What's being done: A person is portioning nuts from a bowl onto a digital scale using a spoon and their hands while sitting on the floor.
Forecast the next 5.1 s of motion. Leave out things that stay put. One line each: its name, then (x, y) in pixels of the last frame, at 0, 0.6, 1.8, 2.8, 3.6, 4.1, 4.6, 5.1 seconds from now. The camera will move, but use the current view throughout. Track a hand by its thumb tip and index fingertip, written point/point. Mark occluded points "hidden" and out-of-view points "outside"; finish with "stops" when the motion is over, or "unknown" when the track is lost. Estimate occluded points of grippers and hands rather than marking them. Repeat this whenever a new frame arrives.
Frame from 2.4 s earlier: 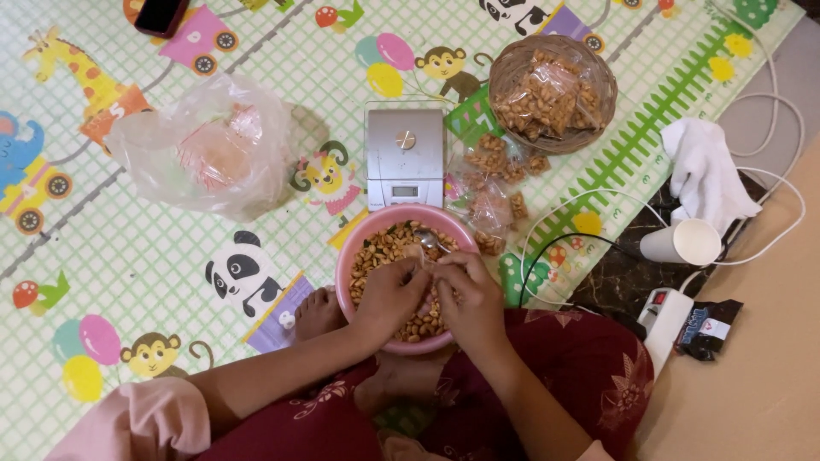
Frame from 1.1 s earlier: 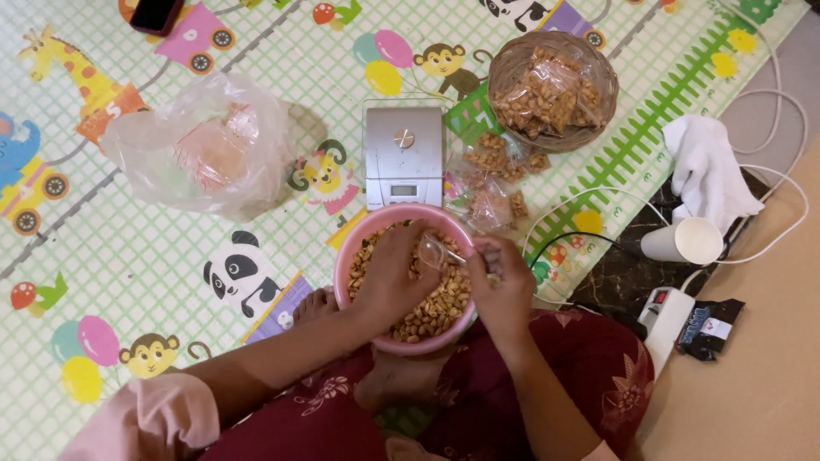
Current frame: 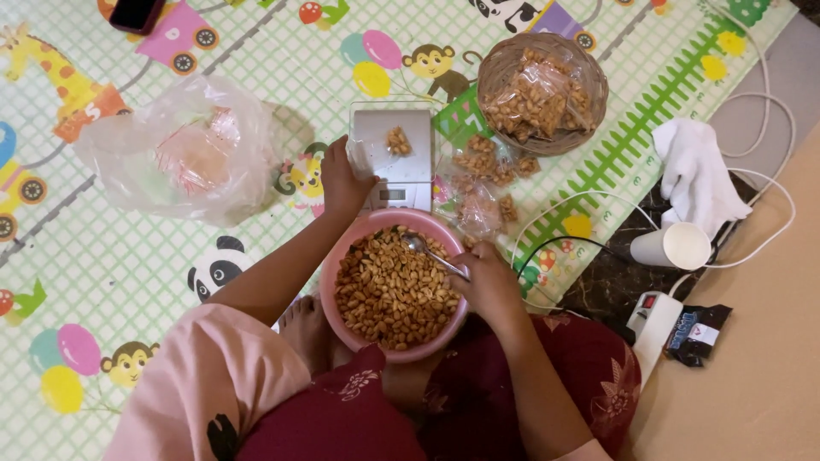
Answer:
metal spoon: (438, 257) (438, 254) (445, 246) (418, 251) (415, 246) stops
small clear plastic bag of nuts: (389, 143) (392, 144) (393, 141) (372, 222) (380, 231) stops
left hand: (377, 178)/(346, 137) (370, 180)/(338, 139) (383, 163)/(357, 120) (391, 211)/(343, 171) (402, 245)/(371, 196) (409, 248)/(379, 200) stops
right hand: (452, 281)/(456, 267) (458, 271)/(462, 266) (454, 249)/(446, 241) (430, 254)/(418, 248) (438, 249)/(426, 240) stops

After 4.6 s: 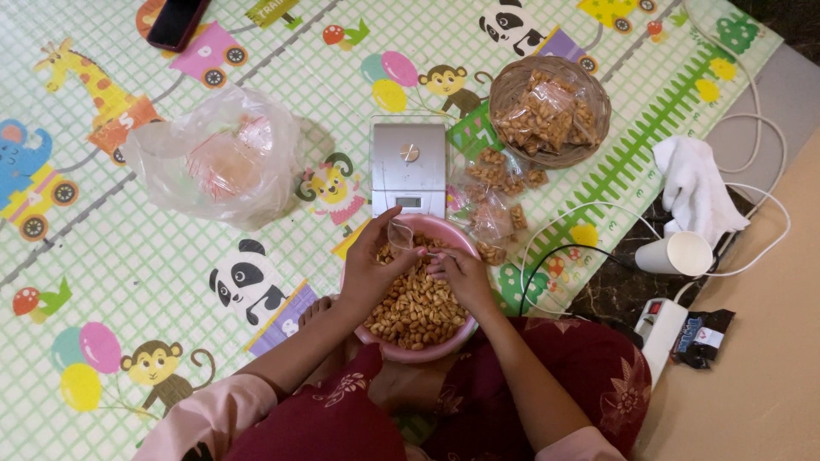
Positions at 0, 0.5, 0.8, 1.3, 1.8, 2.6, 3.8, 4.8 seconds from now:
metal spoon: (427, 254) (427, 253) (428, 252) (428, 253) (428, 253) (432, 253) (480, 247) (476, 247)
small clear plastic bag of nuts: (401, 236) (399, 233) (398, 234) (398, 235) (399, 235) (398, 235) (407, 249) (411, 249)
left hand: (426, 255)/(399, 209) (425, 253)/(395, 207) (425, 253)/(396, 207) (425, 254)/(396, 208) (426, 254)/(397, 208) (427, 252)/(396, 207) (432, 274)/(404, 223) (434, 273)/(408, 227)
right hand: (446, 256)/(436, 250) (446, 254)/(436, 249) (449, 254)/(437, 248) (449, 254)/(436, 249) (449, 253)/(437, 248) (453, 255)/(441, 248) (518, 241)/(499, 242) (518, 243)/(499, 242)

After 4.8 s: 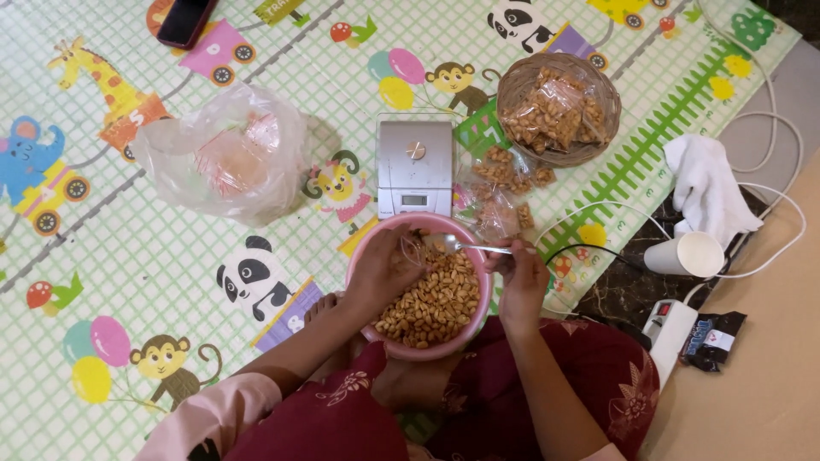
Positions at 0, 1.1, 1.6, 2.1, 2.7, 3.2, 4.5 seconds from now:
metal spoon: (478, 247) (457, 260) (456, 262) (455, 263) (443, 259) (429, 258) (469, 253)
small clear plastic bag of nuts: (413, 248) (416, 142) (409, 150) (409, 152) (409, 148) (411, 146) (438, 238)
left hand: (436, 273)/(410, 226) (426, 140)/(403, 114) (410, 181)/(380, 142) (385, 199)/(350, 162) (410, 183)/(378, 143) (412, 174)/(388, 139) (454, 253)/(439, 186)
right hand: (521, 243)/(502, 242) (480, 252)/(474, 257) (478, 254)/(471, 255) (478, 253)/(472, 255) (461, 256)/(450, 255) (455, 254)/(442, 253) (487, 273)/(485, 261)

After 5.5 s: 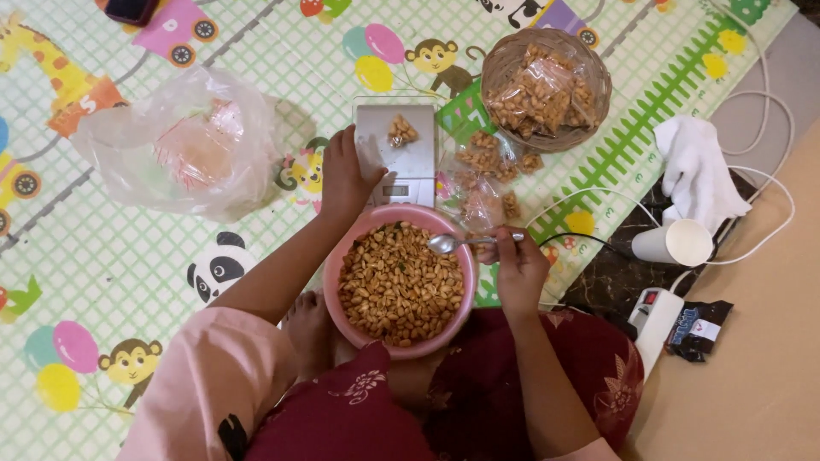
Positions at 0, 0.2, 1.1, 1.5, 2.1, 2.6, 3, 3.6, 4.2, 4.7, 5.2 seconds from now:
metal spoon: (469, 242) (468, 242) (430, 236) (420, 238) (432, 238) (462, 215) (456, 220) (489, 217) (469, 245) (467, 246) (464, 239)
small clear plastic bag of nuts: (393, 134) (395, 135) (393, 134) (396, 132) (371, 163) (408, 206) (414, 209) (398, 133) (391, 135) stops
left hand: (384, 171)/(353, 126) (377, 188)/(340, 153) (388, 171)/(353, 127) (390, 161)/(362, 118) (388, 177)/(361, 126) (422, 218)/(404, 156) (436, 220)/(414, 160) (396, 161)/(371, 111) (371, 188)/(335, 152) stops
right hand: (505, 230)/(490, 234) (504, 229)/(490, 234) (441, 240)/(435, 236) (439, 242)/(429, 239) (468, 231)/(451, 231) (509, 224)/(488, 218) (481, 245)/(476, 230) (520, 235)/(508, 224) (502, 227)/(486, 237) (496, 227)/(481, 237) (489, 228)/(480, 230)

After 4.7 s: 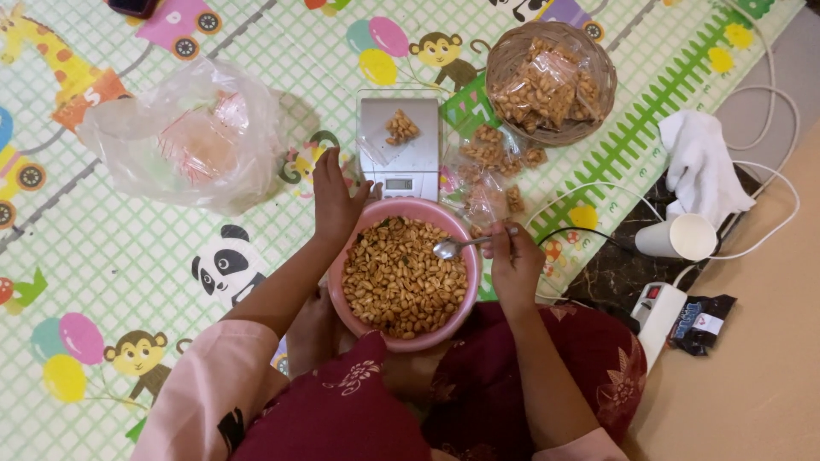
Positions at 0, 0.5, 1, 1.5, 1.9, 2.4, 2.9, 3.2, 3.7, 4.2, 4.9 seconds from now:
metal spoon: (471, 242) (468, 235) (433, 237) (422, 232) (425, 228) (429, 228) (435, 233) (436, 232) (462, 214) (453, 219) (500, 210)
small clear plastic bag of nuts: (395, 131) (395, 131) (395, 131) (395, 131) (395, 131) (395, 131) (393, 133) (393, 131) (366, 169) (414, 204) (400, 128)
left hand: (373, 183)/(337, 148) (372, 184)/(337, 147) (371, 181)/(337, 144) (371, 181)/(339, 145) (371, 181)/(338, 144) (371, 182)/(341, 143) (384, 174)/(351, 123) (380, 164)/(355, 114) (381, 178)/(353, 122) (430, 218)/(416, 154) (392, 146)/(369, 89)
right hand: (501, 223)/(485, 233) (493, 225)/(484, 227) (435, 241)/(436, 237) (435, 237)/(430, 233) (451, 233)/(444, 226) (456, 230)/(448, 224) (470, 228)/(459, 227) (473, 226)/(460, 227) (498, 220)/(486, 217) (474, 245)/(469, 235) (528, 229)/(517, 220)

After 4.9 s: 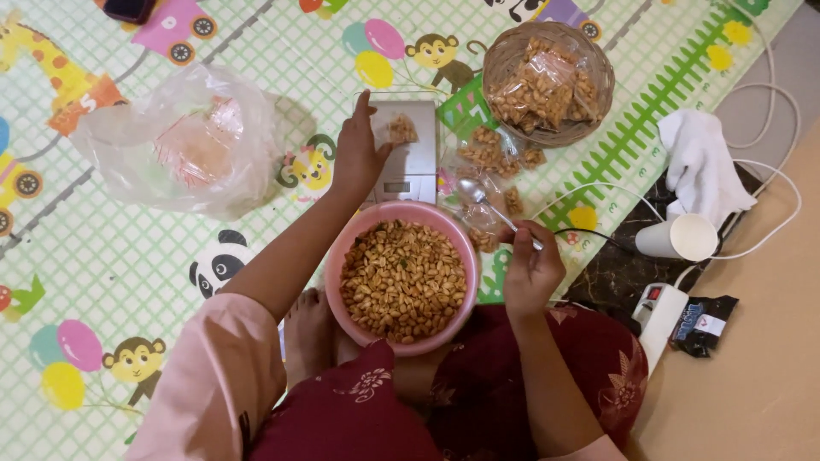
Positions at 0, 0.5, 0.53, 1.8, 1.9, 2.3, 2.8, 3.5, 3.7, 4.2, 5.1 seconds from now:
metal spoon: (496, 211) (482, 229) (482, 231) (428, 234) (426, 232) (431, 227) (449, 216) (463, 189) (482, 189) (475, 198) (473, 200)
small clear plastic bag of nuts: (396, 131) (390, 133) (390, 133) (390, 133) (390, 133) (388, 130) (378, 147) (419, 176) (415, 155) (391, 138) (390, 141)
left hand: (389, 149)/(364, 93) (378, 185)/(342, 140) (377, 186)/(341, 142) (375, 169)/(345, 112) (374, 168)/(346, 112) (379, 152)/(346, 98) (388, 163)/(355, 110) (431, 186)/(412, 134) (425, 173)/(404, 114) (382, 162)/(345, 109) (371, 177)/(332, 133)
right hand: (524, 230)/(513, 221) (514, 227)/(498, 232) (514, 227)/(497, 233) (440, 236)/(436, 236) (437, 235)/(433, 233) (452, 229)/(445, 223) (491, 223)/(474, 219) (477, 220)/(477, 204) (504, 219)/(499, 201) (501, 221)/(491, 207) (500, 221)/(489, 208)

